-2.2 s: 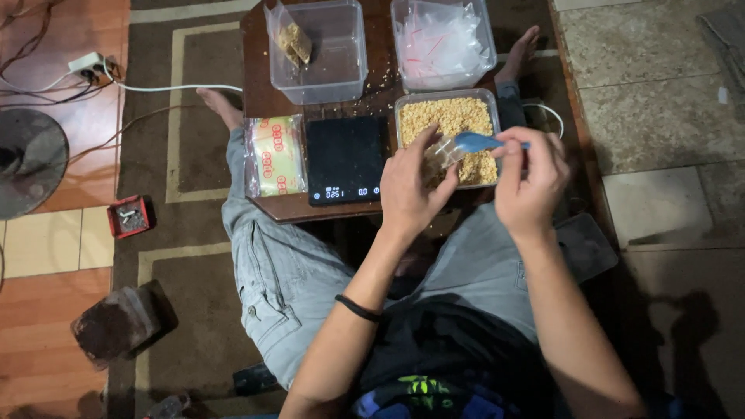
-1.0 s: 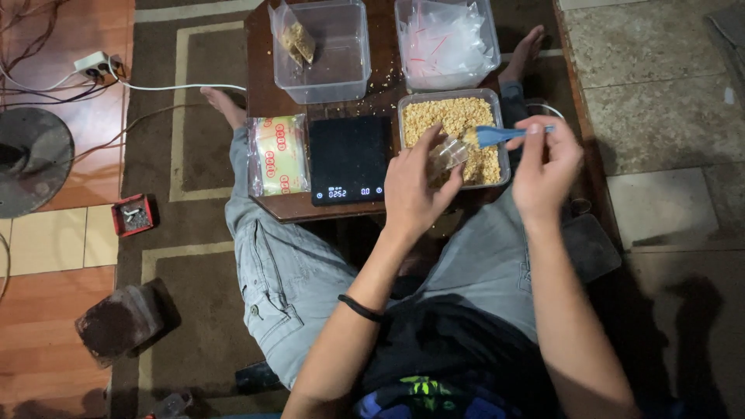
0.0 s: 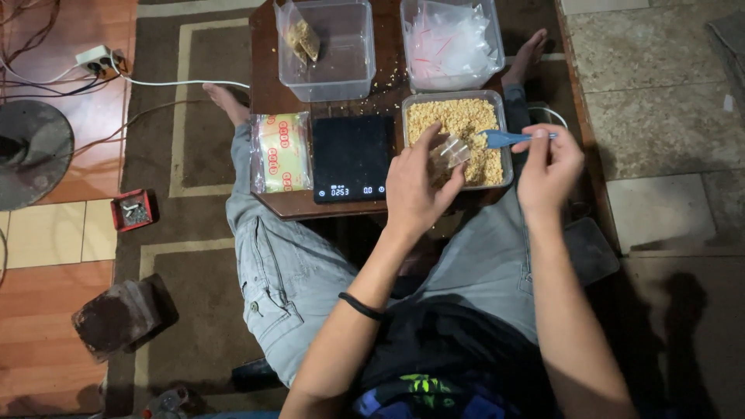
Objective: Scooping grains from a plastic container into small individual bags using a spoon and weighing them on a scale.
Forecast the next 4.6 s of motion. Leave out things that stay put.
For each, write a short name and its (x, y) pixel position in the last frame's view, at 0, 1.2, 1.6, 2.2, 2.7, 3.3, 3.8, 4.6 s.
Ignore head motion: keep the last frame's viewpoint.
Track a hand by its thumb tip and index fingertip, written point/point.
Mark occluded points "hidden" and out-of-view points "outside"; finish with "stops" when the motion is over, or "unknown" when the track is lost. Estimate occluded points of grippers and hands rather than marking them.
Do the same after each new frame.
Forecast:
blue plastic spoon: (512, 139) (507, 161) (506, 133) (505, 129) (504, 128) (506, 133) (500, 137) (509, 151)
left hand: (463, 166)/(439, 122) (462, 165)/(439, 120) (463, 169)/(441, 122) (460, 166)/(438, 122) (461, 166)/(439, 123) (460, 164)/(437, 120) (460, 164)/(435, 119) (457, 163)/(425, 115)
right hand: (542, 131)/(521, 134) (529, 149)/(513, 154) (540, 120)/(518, 123) (525, 124)/(510, 125) (532, 123)/(513, 123) (530, 130)/(513, 130) (522, 131)/(504, 132) (538, 143)/(520, 145)

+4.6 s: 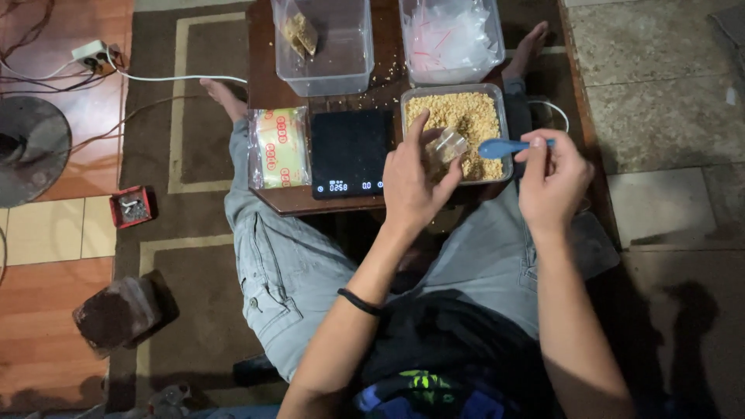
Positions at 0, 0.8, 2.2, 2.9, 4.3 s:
blue plastic spoon: (510, 147) (516, 132) (513, 127) (504, 144) (496, 147)
right hand: (539, 139)/(521, 141) (545, 121)/(524, 126) (548, 116)/(527, 118) (528, 132)/(512, 136) (522, 137)/(506, 141)

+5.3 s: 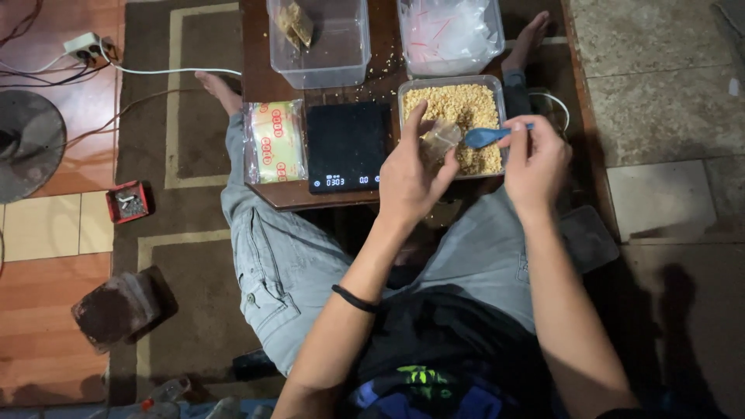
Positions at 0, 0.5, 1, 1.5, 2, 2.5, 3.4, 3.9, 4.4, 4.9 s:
blue plastic spoon: (495, 135) (499, 131) (486, 130) (484, 157) (507, 140) (488, 126) (504, 127) (490, 127) (480, 154) (511, 130)
right hand: (518, 124)/(502, 129) (527, 123)/(509, 125) (516, 122)/(497, 125) (502, 142)/(489, 151) (533, 125)/(513, 132) (518, 115)/(498, 121) (531, 118)/(511, 121) (520, 119)/(500, 121) (499, 142)/(484, 150) (543, 120)/(521, 124)

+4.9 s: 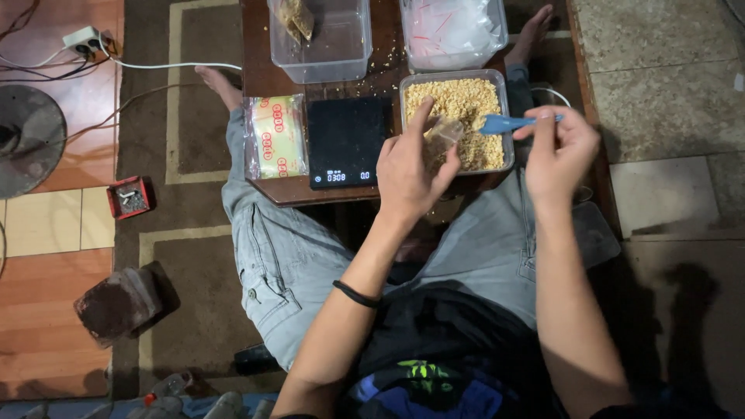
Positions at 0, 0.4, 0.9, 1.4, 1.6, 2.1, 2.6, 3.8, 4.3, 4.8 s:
blue plastic spoon: (513, 122) (489, 118) (496, 143) (507, 122) (503, 112) (511, 145) (501, 144) (508, 131) (498, 140) (510, 114)
right hand: (546, 112)/(524, 116) (518, 108)/(500, 110) (516, 130)/(503, 135) (540, 109)/(518, 114) (536, 100)/(513, 104) (531, 127)/(521, 137) (524, 132)/(506, 140) (540, 116)/(521, 123) (523, 127)/(506, 136) (544, 103)/(519, 106)

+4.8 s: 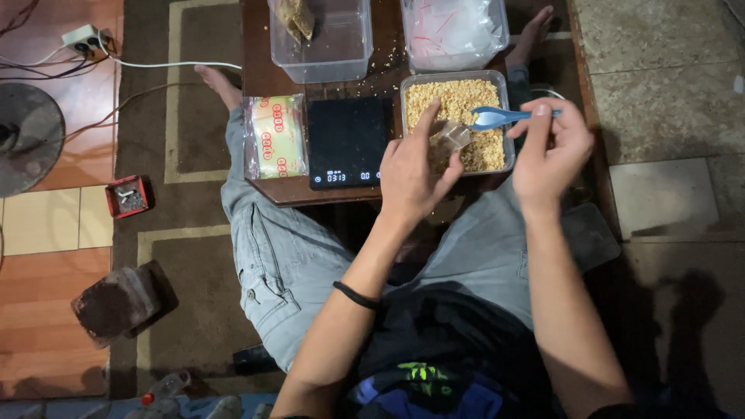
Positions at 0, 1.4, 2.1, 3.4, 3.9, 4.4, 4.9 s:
blue plastic spoon: (510, 116) (502, 123) (480, 150) (491, 136) (486, 141) (495, 141) (504, 142)
left hand: (455, 153)/(434, 99) (453, 155)/(431, 104) (449, 154)/(427, 101) (453, 150)/(412, 98) (458, 150)/(401, 92) (459, 159)/(445, 133) (459, 170)/(438, 166)
right hand: (545, 105)/(519, 109) (535, 113)/(512, 116) (498, 137)/(485, 143) (511, 138)/(504, 132) (461, 175)/(472, 126) (461, 142)/(460, 121) (460, 141)/(464, 142)

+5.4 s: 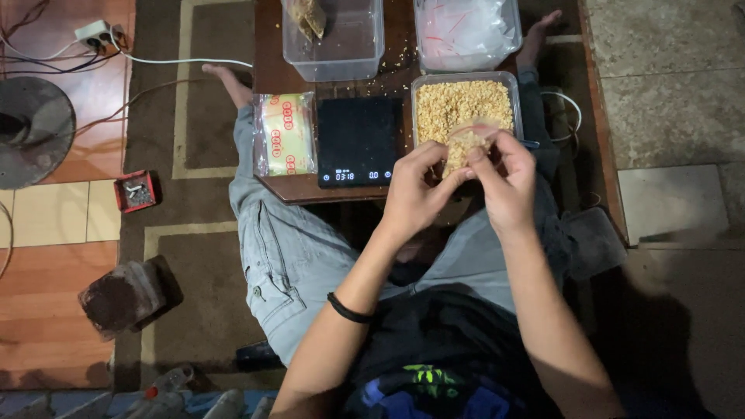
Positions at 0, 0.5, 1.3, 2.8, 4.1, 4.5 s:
small clear zip bag of grains: (466, 148) (489, 125) (496, 124) (488, 144) (504, 124) (505, 120)
left hand: (474, 172)/(456, 167) (434, 151)/(431, 145) (457, 160)/(452, 148) (491, 179)/(475, 155) (455, 158)/(458, 152) (455, 158)/(457, 153)
right hand: (461, 143)/(467, 137) (480, 134)/(491, 113) (494, 130)/(503, 119) (488, 147)/(495, 148) (503, 133)/(508, 115) (505, 130)/(508, 113)

